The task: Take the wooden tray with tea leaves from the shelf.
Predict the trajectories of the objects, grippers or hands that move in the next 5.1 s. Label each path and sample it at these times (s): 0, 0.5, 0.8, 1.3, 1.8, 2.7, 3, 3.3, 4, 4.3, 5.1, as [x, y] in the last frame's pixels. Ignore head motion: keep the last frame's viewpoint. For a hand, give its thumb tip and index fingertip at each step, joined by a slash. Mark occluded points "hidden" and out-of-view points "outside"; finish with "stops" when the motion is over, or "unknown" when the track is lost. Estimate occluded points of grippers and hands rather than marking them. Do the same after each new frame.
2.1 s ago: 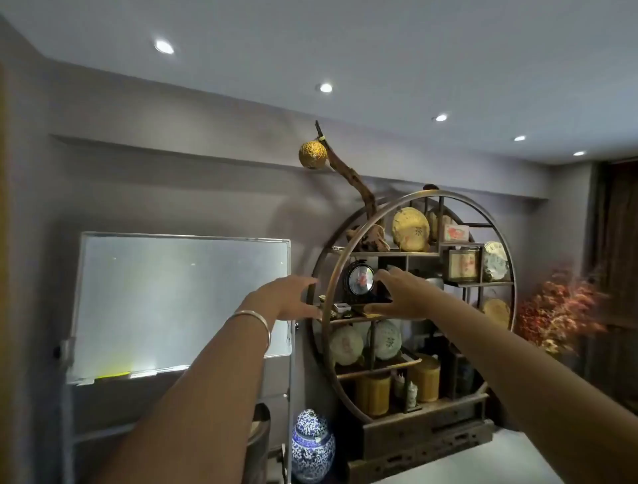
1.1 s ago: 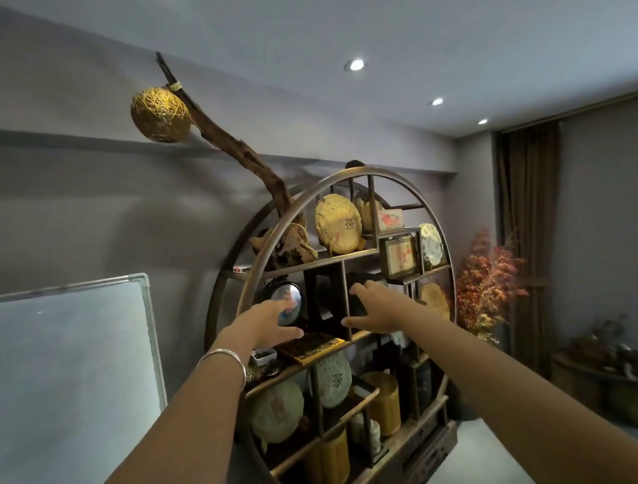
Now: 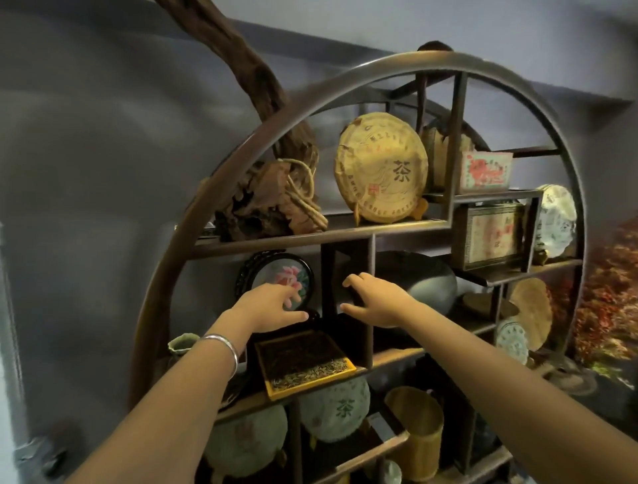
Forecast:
square wooden tray: [302, 361] [302, 361] [302, 361] [303, 364] [307, 373] [311, 384] [315, 404] [316, 405] [321, 405] [361, 424] outside
pile of dried tea leaves: [302, 360] [302, 360] [302, 360] [303, 363] [306, 371] [310, 382] [315, 402] [315, 403] [320, 403] [360, 421] outside
left hand: [309, 314]/[301, 294] [299, 324]/[297, 317] [261, 361]/[265, 355] [270, 387]/[270, 383] [275, 403]/[276, 398] [272, 398]/[274, 405] [268, 422]/[272, 434] [268, 411]/[281, 413] [265, 397]/[271, 414] [299, 403]/[307, 419] outside
right hand: [339, 305]/[343, 281] [331, 295]/[331, 284] [344, 329]/[339, 323] [346, 363]/[351, 366] [352, 371]/[353, 373] [352, 367]/[357, 385] [358, 379]/[361, 398] [355, 371]/[346, 385] [369, 390]/[356, 399] [419, 425]/[406, 436] unknown

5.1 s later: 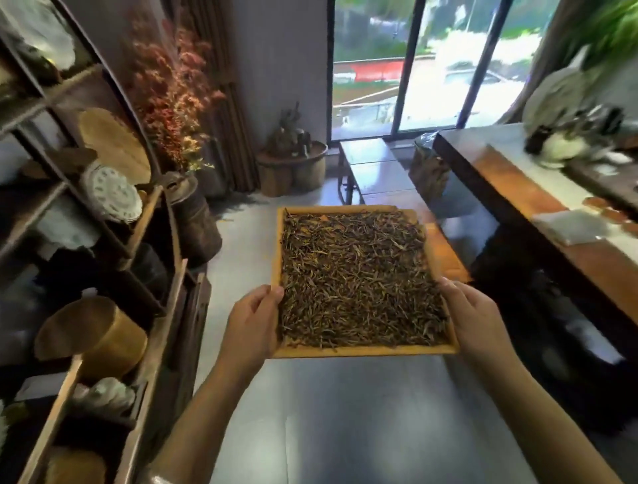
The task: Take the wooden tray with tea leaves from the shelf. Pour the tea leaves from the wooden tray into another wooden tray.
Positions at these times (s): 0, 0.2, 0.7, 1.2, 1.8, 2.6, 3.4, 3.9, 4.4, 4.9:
square wooden tray: [361, 280] [486, 281] outside outside outside outside outside outside outside outside
pile of dried tea leaves: [360, 279] [485, 280] outside outside outside outside outside outside outside outside
left hand: [278, 288]/[291, 303] [401, 270]/[416, 288] outside/[636, 312] outside outside outside outside outside outside outside
right hand: [442, 281]/[422, 296] [581, 297]/[554, 304] outside outside outside outside outside outside outside outside

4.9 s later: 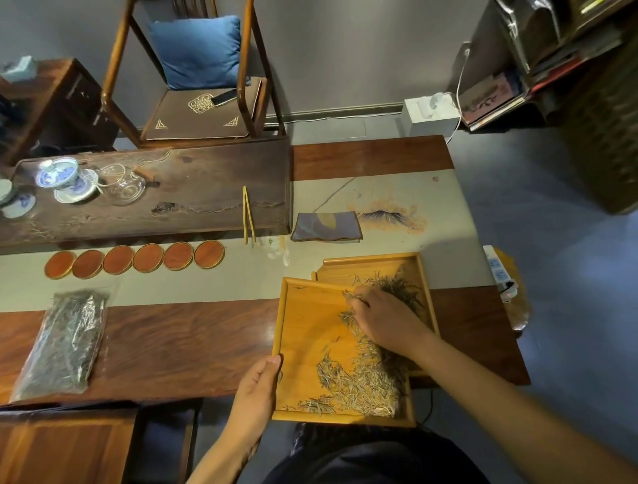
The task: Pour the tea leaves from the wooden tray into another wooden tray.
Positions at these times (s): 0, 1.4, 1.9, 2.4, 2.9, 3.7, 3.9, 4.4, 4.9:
square wooden tray: [342, 351] [342, 345] [340, 352] [334, 347] [336, 355] [338, 358] [336, 358] [331, 356] [323, 355]
pile of dried tea leaves: [374, 354] [379, 330] [379, 329] [374, 327] [381, 329] [385, 332] stops
left hand: [279, 358]/[296, 362] [275, 350]/[293, 350] [273, 355]/[290, 357] [263, 355]/[281, 356] [266, 358]/[283, 359] [265, 358]/[283, 359] [263, 362]/[283, 362] [260, 361]/[279, 361] [254, 361]/[274, 360]
right hand: [357, 317]/[352, 299] [361, 336]/[360, 319] [372, 308]/[375, 284] [366, 336]/[369, 288] [369, 303]/[369, 283] [348, 305]/[366, 273] [366, 294]/[369, 286] [365, 315]/[377, 279] [388, 292]/[385, 287]

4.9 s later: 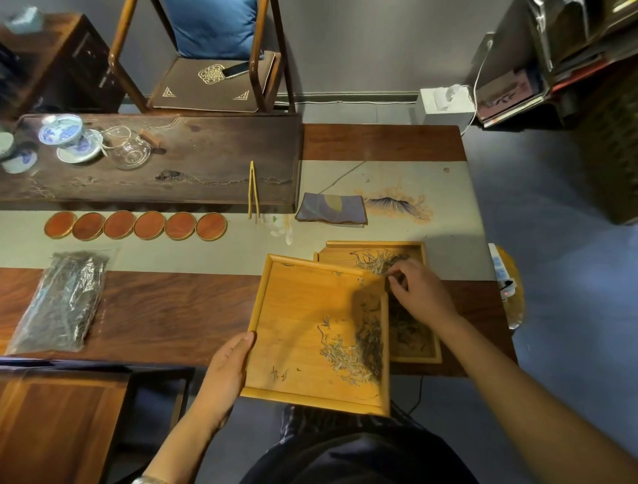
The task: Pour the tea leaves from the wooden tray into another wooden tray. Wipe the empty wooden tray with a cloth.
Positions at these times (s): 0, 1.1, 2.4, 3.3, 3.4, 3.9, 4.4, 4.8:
square wooden tray: [319, 334] [320, 303] [363, 312] [335, 310] [338, 309] [332, 308] [329, 309] [327, 313]
pile of dried tea leaves: [384, 319] [395, 314] [395, 314] [401, 295] [395, 298] stops
folded grey cloth: [332, 209] [316, 208] [308, 253] [338, 298] [316, 315] [312, 359] [313, 355] [304, 363]
left hand: [250, 334]/[271, 335] [259, 310]/[275, 310] [295, 316]/[311, 323] [272, 317]/[289, 321] [274, 316]/[293, 320] [269, 316]/[286, 317] [266, 315]/[286, 317] [262, 317]/[279, 319]
right hand: [389, 278]/[386, 273] [317, 224]/[320, 204] [306, 262]/[307, 245] [331, 266]/[329, 257] [297, 289]/[300, 281] [288, 349]/[293, 341] [297, 347]/[285, 336] [302, 365]/[293, 359]

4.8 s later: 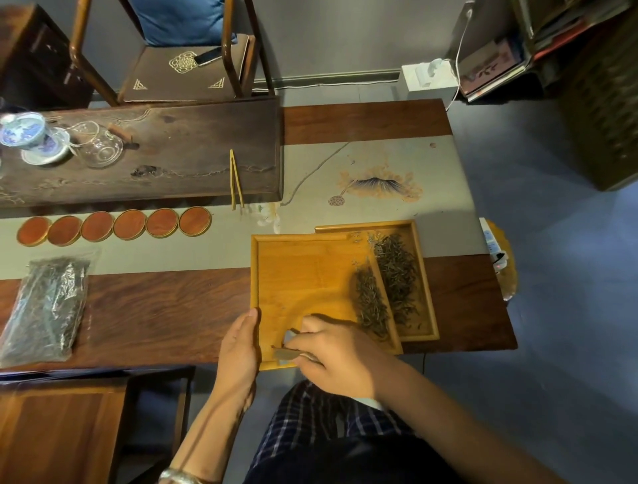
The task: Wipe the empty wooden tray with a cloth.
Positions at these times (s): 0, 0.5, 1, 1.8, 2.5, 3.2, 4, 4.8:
square wooden tray: [320, 299] [312, 292] [319, 299] [309, 303] [316, 308] [319, 316] [319, 313] [323, 312]
pile of dried tea leaves: [387, 281] [387, 281] [387, 281] [383, 272] [388, 264] stops
folded grey cloth: [299, 351] [333, 328] [293, 349] [382, 326] [401, 319] [393, 329] [349, 332] [325, 321]
left hand: [253, 308]/[272, 309] [247, 303]/[263, 302] [255, 308]/[273, 310] [242, 313]/[256, 313] [247, 319]/[263, 320] [251, 320]/[270, 323] [251, 315]/[269, 317] [253, 305]/[270, 310]
right hand: [298, 353]/[289, 348] [325, 330]/[318, 320] [291, 350]/[287, 336] [370, 327]/[364, 316] [375, 317]/[368, 310] [379, 332]/[373, 325] [344, 337]/[336, 320] [300, 290]/[299, 278]

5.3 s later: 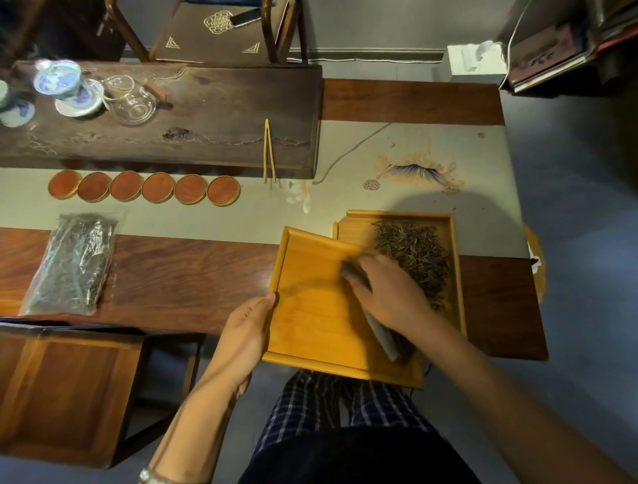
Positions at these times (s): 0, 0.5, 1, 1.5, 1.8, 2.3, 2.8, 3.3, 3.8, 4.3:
square wooden tray: [344, 308] [350, 305] [345, 313] [343, 300] [340, 303] [337, 289] [342, 297] [337, 294] [337, 304] [332, 295]
folded grey cloth: [374, 314] [336, 317] [372, 292] [342, 295] [384, 295] [437, 344] [433, 335] [419, 346] [424, 307] [424, 359]
left hand: [271, 292]/[287, 302] [281, 286]/[297, 300] [276, 295]/[294, 307] [280, 288]/[291, 314] [277, 297]/[287, 317] [269, 284]/[282, 294] [278, 282]/[283, 304] [271, 282]/[276, 309] [273, 295]/[281, 317] [266, 285]/[272, 310]
right hand: [349, 274]/[351, 270] [305, 280]/[316, 288] [354, 253]/[360, 259] [328, 251]/[329, 247] [375, 252]/[379, 258] [401, 330]/[398, 332] [396, 299]/[406, 307] [398, 352]/[405, 357] [398, 268]/[402, 272] [387, 320]/[392, 326]

